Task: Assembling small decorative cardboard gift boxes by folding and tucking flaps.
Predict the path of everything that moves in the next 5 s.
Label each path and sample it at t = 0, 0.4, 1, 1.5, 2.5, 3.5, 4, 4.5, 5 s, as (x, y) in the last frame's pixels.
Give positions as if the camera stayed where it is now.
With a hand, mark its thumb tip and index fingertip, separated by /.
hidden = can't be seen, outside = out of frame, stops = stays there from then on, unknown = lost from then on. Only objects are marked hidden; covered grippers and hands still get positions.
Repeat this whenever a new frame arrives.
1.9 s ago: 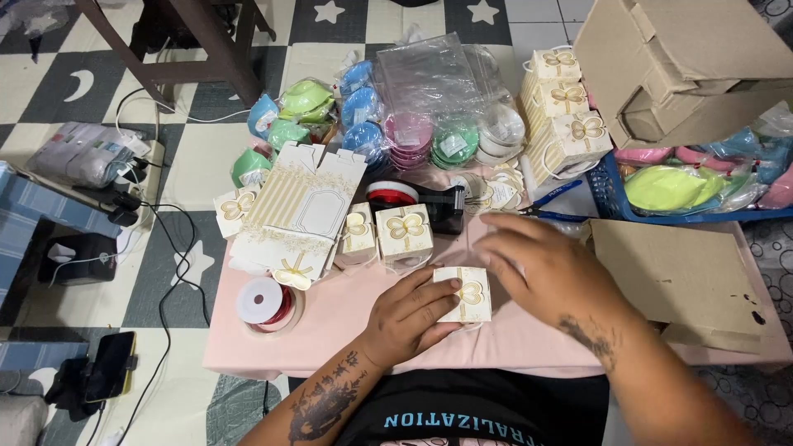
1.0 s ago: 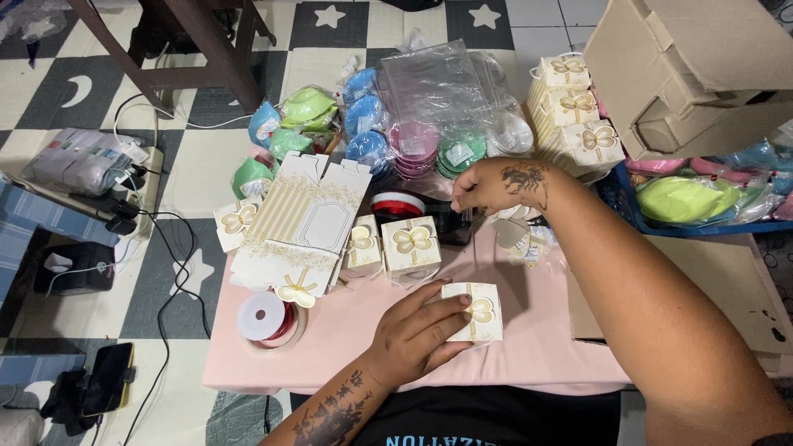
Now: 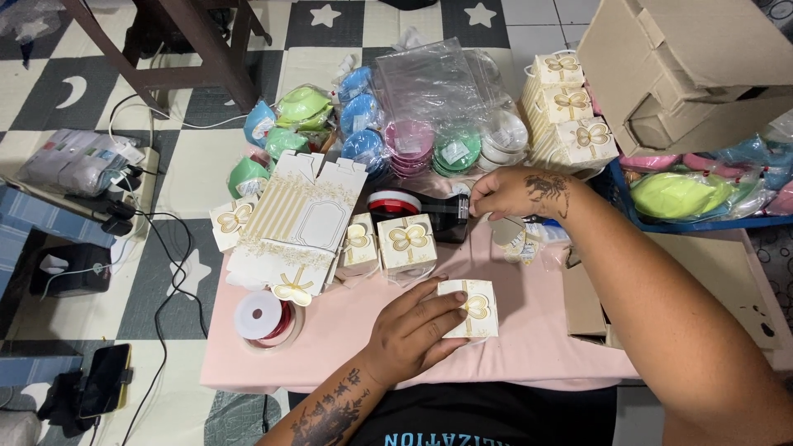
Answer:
left hand: (467, 342)/(463, 313) (472, 338)/(464, 311) (483, 354)/(474, 323) (493, 362)/(469, 335) (488, 363)/(467, 340) stops
right hand: (471, 212)/(473, 216) (490, 212)/(494, 219) (494, 310)/(482, 307) (490, 322)/(473, 299) (484, 317)/(486, 293) (488, 316)/(489, 291) (483, 314)/(484, 290) (480, 315)/(480, 290) (481, 313)/(476, 292)

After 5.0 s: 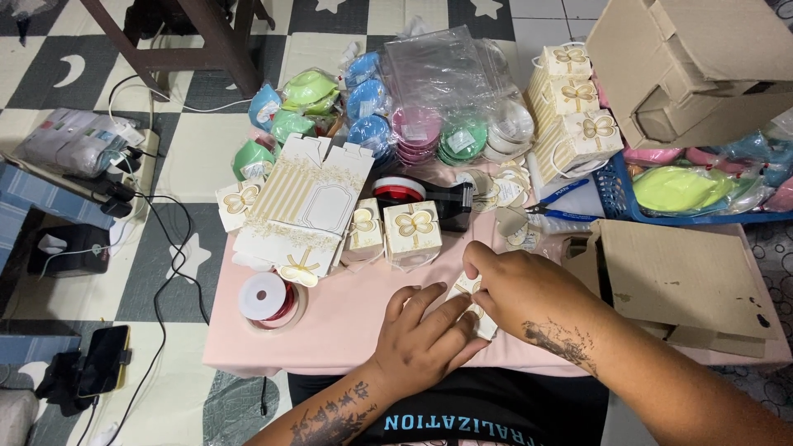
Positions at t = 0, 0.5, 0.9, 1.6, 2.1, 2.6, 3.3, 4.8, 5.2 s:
cream gift box with gold butterfly top: (471, 306) (472, 305) (474, 304) (474, 304) (477, 303) (478, 302) (481, 312) (468, 237) (467, 235)
left hand: (487, 340)/(465, 322) (488, 340)/(473, 307) (487, 340)/(474, 304) (491, 339)/(474, 301) (491, 337)/(473, 300) (482, 341)/(483, 303) (466, 307)/(468, 270) (428, 315)/(439, 306) (427, 314)/(439, 303)
right hand: (482, 298)/(478, 277) (478, 289)/(474, 269) (477, 287)/(476, 268) (473, 281)/(482, 264) (485, 278)/(493, 266) (522, 298)/(520, 273) (494, 333)/(497, 273) (461, 265)/(492, 204) (457, 265)/(485, 210)

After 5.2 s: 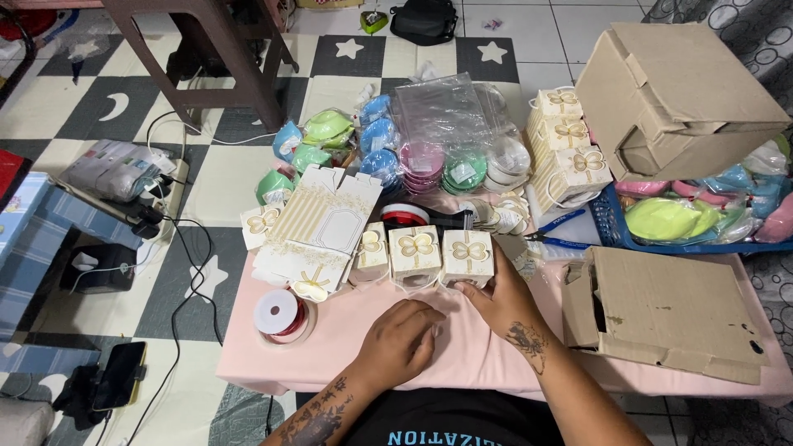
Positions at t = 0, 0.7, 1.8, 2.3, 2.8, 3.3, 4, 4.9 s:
cream gift box with gold butterfly top: (468, 258) (471, 262) (471, 262) (471, 262) (471, 262) (471, 262) (471, 262) (511, 242)
foldable gold-striped gift box blank: (318, 230) (318, 230) (321, 223) (384, 242) (471, 328) (466, 342) (437, 353) (415, 348)
left hand: (429, 329)/(441, 320) (395, 327)/(404, 320) (307, 276)/(314, 255) (303, 306)/(329, 282) (398, 339)/(421, 332) (409, 386)/(433, 350) (426, 417)/(432, 305) (411, 405)/(424, 311)
right hand: (460, 286)/(486, 236) (510, 340)/(507, 309) (512, 367)/(503, 345) (508, 366)/(508, 328) (520, 328)/(537, 285) (527, 343)/(526, 331) (498, 329)/(482, 304) (522, 262)/(523, 207)

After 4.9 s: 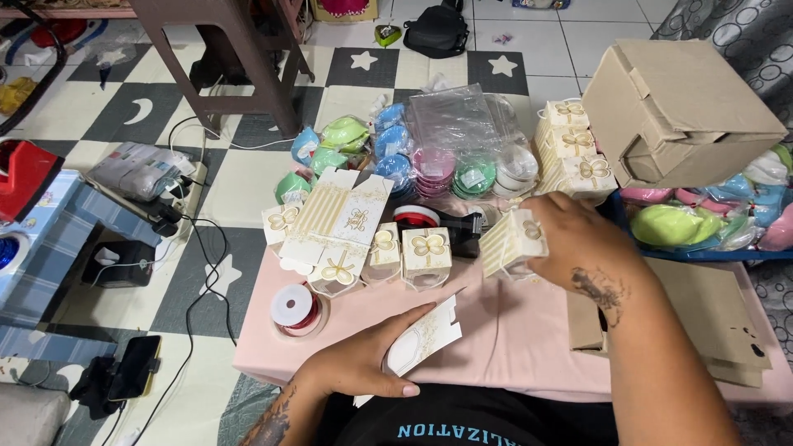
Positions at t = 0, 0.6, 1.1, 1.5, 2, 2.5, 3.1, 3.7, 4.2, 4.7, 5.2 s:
cream gift box with gold butterfly top: (514, 243) (505, 206) (504, 204) (506, 207) (517, 205) stops
foldable gold-striped gift box blank: (421, 339) (426, 342) (439, 343) (442, 336) (415, 327) (418, 327) (422, 329) (424, 328) (446, 340) (460, 353) (467, 356)
left hand: (417, 390)/(430, 305) (418, 396)/(437, 306) (429, 399)/(440, 302) (435, 392)/(441, 295) (398, 340)/(440, 331) (390, 333)/(451, 335) (382, 320)/(425, 321) (406, 331)/(449, 320) (427, 380)/(453, 309) (437, 413)/(456, 309) (431, 392)/(450, 306)
right hand: (525, 262)/(527, 209) (525, 220)/(516, 176) (525, 215)/(508, 168) (550, 226)/(517, 172) (459, 301)/(451, 275) (465, 300)/(468, 277) (490, 302)/(486, 296) (475, 312)/(483, 310) (471, 354)/(478, 353) (474, 405)/(464, 369) (492, 394)/(490, 384)

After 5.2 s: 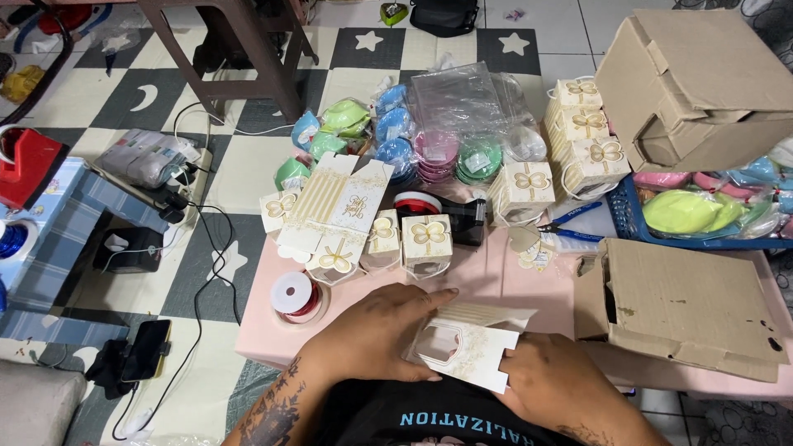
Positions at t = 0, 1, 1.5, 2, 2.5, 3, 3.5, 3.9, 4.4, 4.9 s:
foldable gold-striped gift box blank: (468, 346) (460, 285) (458, 303) (472, 303) (460, 300) (472, 312) (472, 309) (473, 317) (475, 312) (482, 298)
left hand: (430, 382)/(451, 295) (447, 308)/(443, 286) (441, 275)/(450, 264) (435, 285)/(423, 318) (479, 333)/(410, 246) (449, 301)/(472, 279) (448, 312)/(419, 240) (428, 274)/(447, 292) (438, 281)/(455, 280) (465, 289)/(472, 302)
right hand: (495, 383)/(493, 374) (503, 325)/(562, 253) (479, 310)/(474, 291) (515, 294)/(531, 323) (499, 321)/(474, 291) (487, 304)/(506, 263) (472, 334)/(463, 309) (509, 302)/(490, 292) (524, 277)/(509, 280) (509, 271)/(492, 264)

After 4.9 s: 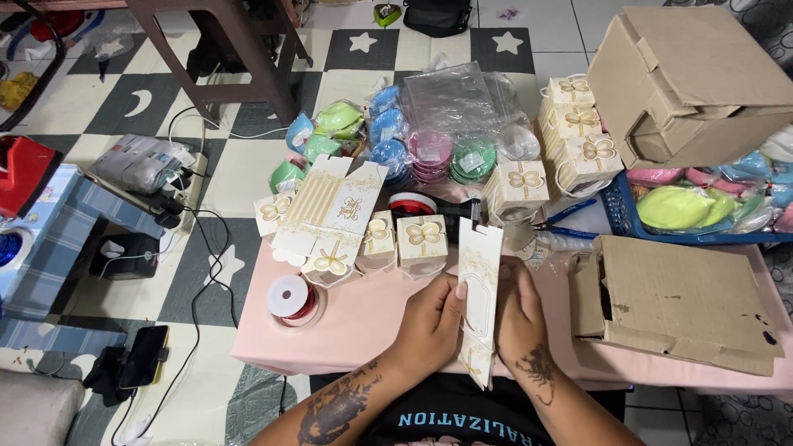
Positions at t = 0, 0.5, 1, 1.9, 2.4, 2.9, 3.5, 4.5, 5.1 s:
foldable gold-striped gift box blank: (478, 297) (457, 300) (462, 295) (477, 304) (486, 304) (465, 311) stops
left hand: (460, 289)/(468, 301) (448, 295)/(458, 264) (455, 338)/(426, 252) (493, 348)/(467, 283) (467, 339)/(455, 276) (455, 344)/(456, 291) (454, 333)/(462, 311) (449, 334)/(462, 331) (451, 335)/(453, 288)
right hand: (505, 270)/(488, 263) (499, 286)/(509, 267) (469, 327)/(484, 265) (483, 329)/(500, 276) (506, 339)/(524, 280) (489, 344)/(491, 305) (485, 333)/(481, 293) (484, 353)/(464, 305) (479, 352)/(462, 308)

